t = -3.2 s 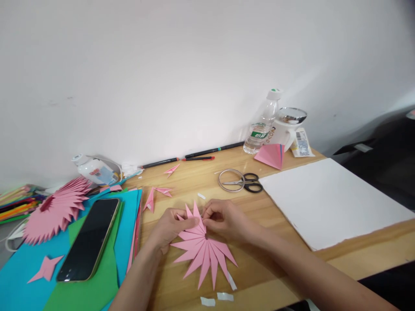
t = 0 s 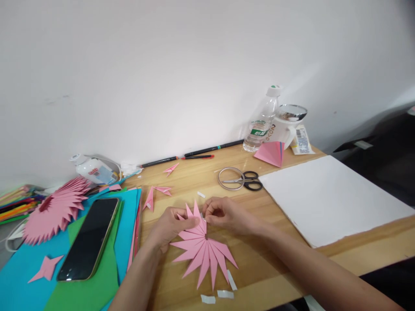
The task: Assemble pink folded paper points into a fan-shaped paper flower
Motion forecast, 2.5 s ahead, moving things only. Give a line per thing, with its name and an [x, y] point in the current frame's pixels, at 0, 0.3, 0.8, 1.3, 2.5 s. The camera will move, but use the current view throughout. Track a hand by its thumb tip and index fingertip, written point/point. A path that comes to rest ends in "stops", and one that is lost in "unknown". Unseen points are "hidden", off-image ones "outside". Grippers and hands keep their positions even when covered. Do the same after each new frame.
pink fan-shaped paper flower: [204, 247] [204, 247] [205, 247] [202, 238] [198, 273]
left hand: [202, 222]/[191, 229] [202, 222]/[194, 229] [202, 222]/[195, 229] [195, 213]/[191, 220] [191, 241]/[197, 236]
right hand: [208, 220]/[211, 226] [208, 216]/[212, 221] [207, 220]/[211, 224] [208, 219]/[211, 222] [169, 201]/[163, 192]

